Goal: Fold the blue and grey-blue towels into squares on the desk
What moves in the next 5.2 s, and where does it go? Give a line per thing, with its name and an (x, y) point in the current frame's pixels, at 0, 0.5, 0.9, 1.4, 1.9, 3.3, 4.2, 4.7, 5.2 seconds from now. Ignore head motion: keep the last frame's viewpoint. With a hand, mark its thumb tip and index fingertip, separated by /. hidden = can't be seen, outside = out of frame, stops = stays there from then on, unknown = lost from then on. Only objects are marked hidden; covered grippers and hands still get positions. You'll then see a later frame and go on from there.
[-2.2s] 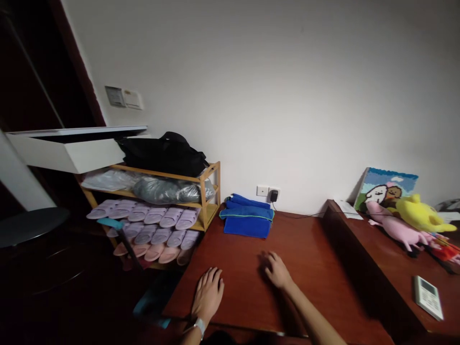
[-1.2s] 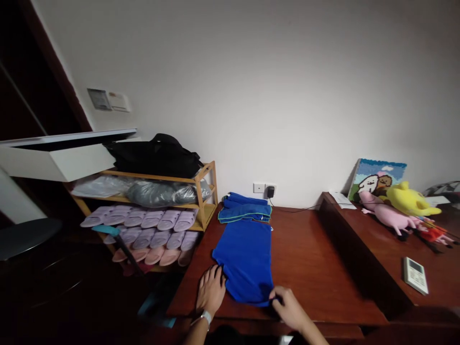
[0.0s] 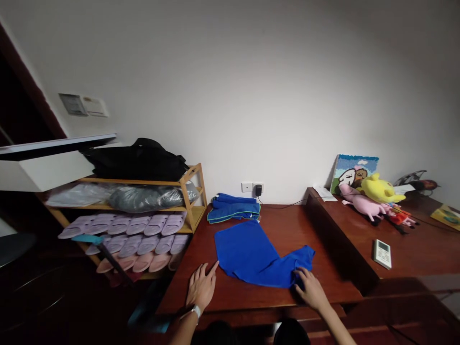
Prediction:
plain blue towel: (259, 261) (262, 261) (281, 272) (287, 307) (268, 279) (258, 269) stops
left hand: (211, 276)/(217, 262) (218, 277)/(225, 268) (220, 285)/(226, 282) (177, 242)/(180, 232) (202, 233)/(209, 230) (211, 247)/(211, 239) (207, 247)/(207, 240) stops
right hand: (299, 282)/(294, 273) (301, 277)/(299, 278) (350, 252)/(346, 249) (390, 251)/(384, 246) (327, 235)/(324, 235) (252, 244)/(251, 236) (306, 244)/(307, 238) (277, 242)/(279, 234) (233, 250)/(236, 240)

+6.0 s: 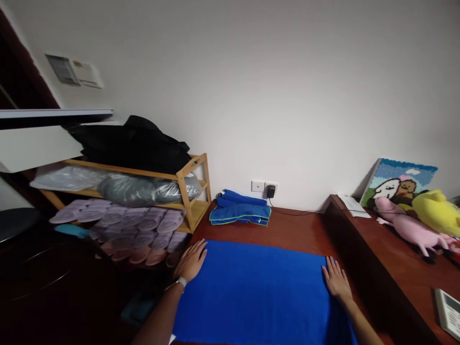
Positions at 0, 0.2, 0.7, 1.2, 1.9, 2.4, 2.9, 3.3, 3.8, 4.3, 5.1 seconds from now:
left hand: (205, 250)/(208, 242) (205, 250)/(208, 242) (205, 250)/(208, 242) (205, 250)/(207, 241) (204, 298)/(206, 279) (200, 299)/(203, 278) (197, 285)/(200, 273) (208, 268)/(208, 253) (207, 268)/(208, 253) (211, 259)/(211, 247) (210, 252)/(212, 240)
right hand: (324, 269)/(327, 258) (314, 262)/(317, 253) (238, 260)/(241, 246) (326, 266)/(329, 257) (219, 302)/(225, 278) (299, 310)/(301, 289) unknown

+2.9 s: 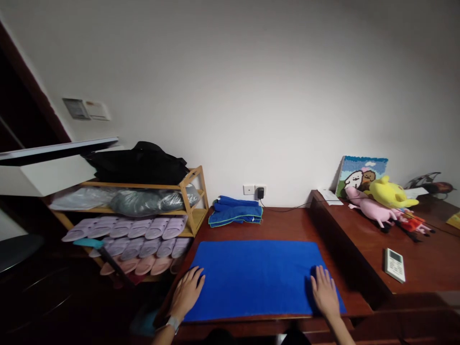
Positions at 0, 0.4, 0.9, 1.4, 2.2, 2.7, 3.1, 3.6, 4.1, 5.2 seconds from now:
left hand: (203, 277)/(204, 268) (210, 263)/(210, 252) (210, 264)/(209, 252) (212, 255)/(212, 246) (211, 251)/(212, 241) (211, 251)/(212, 241) (210, 252)/(211, 242) (210, 251)/(211, 242) (209, 250)/(211, 241) (206, 254)/(206, 243)

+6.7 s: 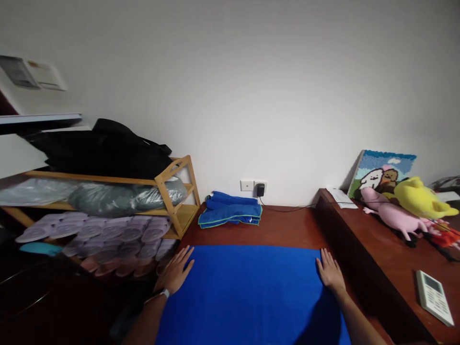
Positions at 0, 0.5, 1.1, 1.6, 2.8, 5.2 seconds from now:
plain blue towel: (256, 292) (256, 292) (256, 292) (256, 292) (256, 292) (254, 283)
left hand: (193, 260)/(193, 248) (193, 261)/(194, 248) (193, 261)/(194, 249) (192, 261)/(193, 248) (192, 261)/(193, 249) (336, 327)/(335, 325)
right hand: (318, 261)/(322, 250) (302, 256)/(304, 242) (244, 261)/(249, 247) (317, 261)/(323, 251) (242, 263)/(245, 250) (321, 247)/(319, 244)

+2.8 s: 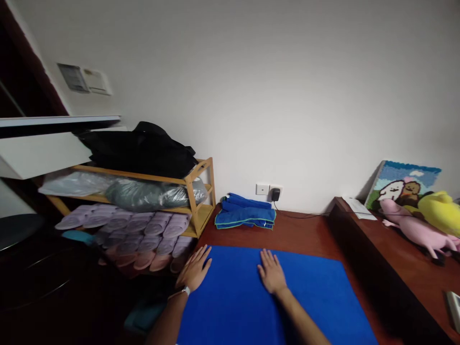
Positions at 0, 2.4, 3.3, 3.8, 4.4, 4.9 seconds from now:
plain blue towel: (273, 295) (272, 285) (229, 304) (225, 296) (227, 308) outside
left hand: (211, 259)/(211, 247) (358, 341)/(356, 339) (182, 330)/(187, 337) unknown
right hand: (260, 265)/(261, 252) (338, 256)/(335, 253) (213, 238)/(211, 235) (209, 250)/(206, 246) (212, 251)/(215, 248) (307, 260)/(303, 250)

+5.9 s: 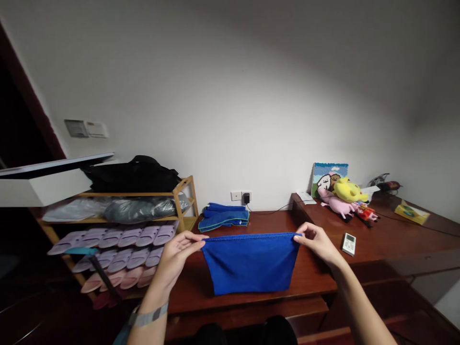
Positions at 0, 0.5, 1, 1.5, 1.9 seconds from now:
plain blue towel: (252, 264) (252, 277) (244, 263) (241, 270) (245, 274)
left hand: (205, 241)/(199, 241) (210, 237)/(207, 236) (234, 249)/(237, 245) (240, 277)/(238, 273) (235, 269)/(235, 257)
right hand: (294, 236)/(299, 238) (292, 232)/(295, 234) (259, 244)/(259, 242) (256, 256)/(254, 248) (264, 257)/(266, 248)

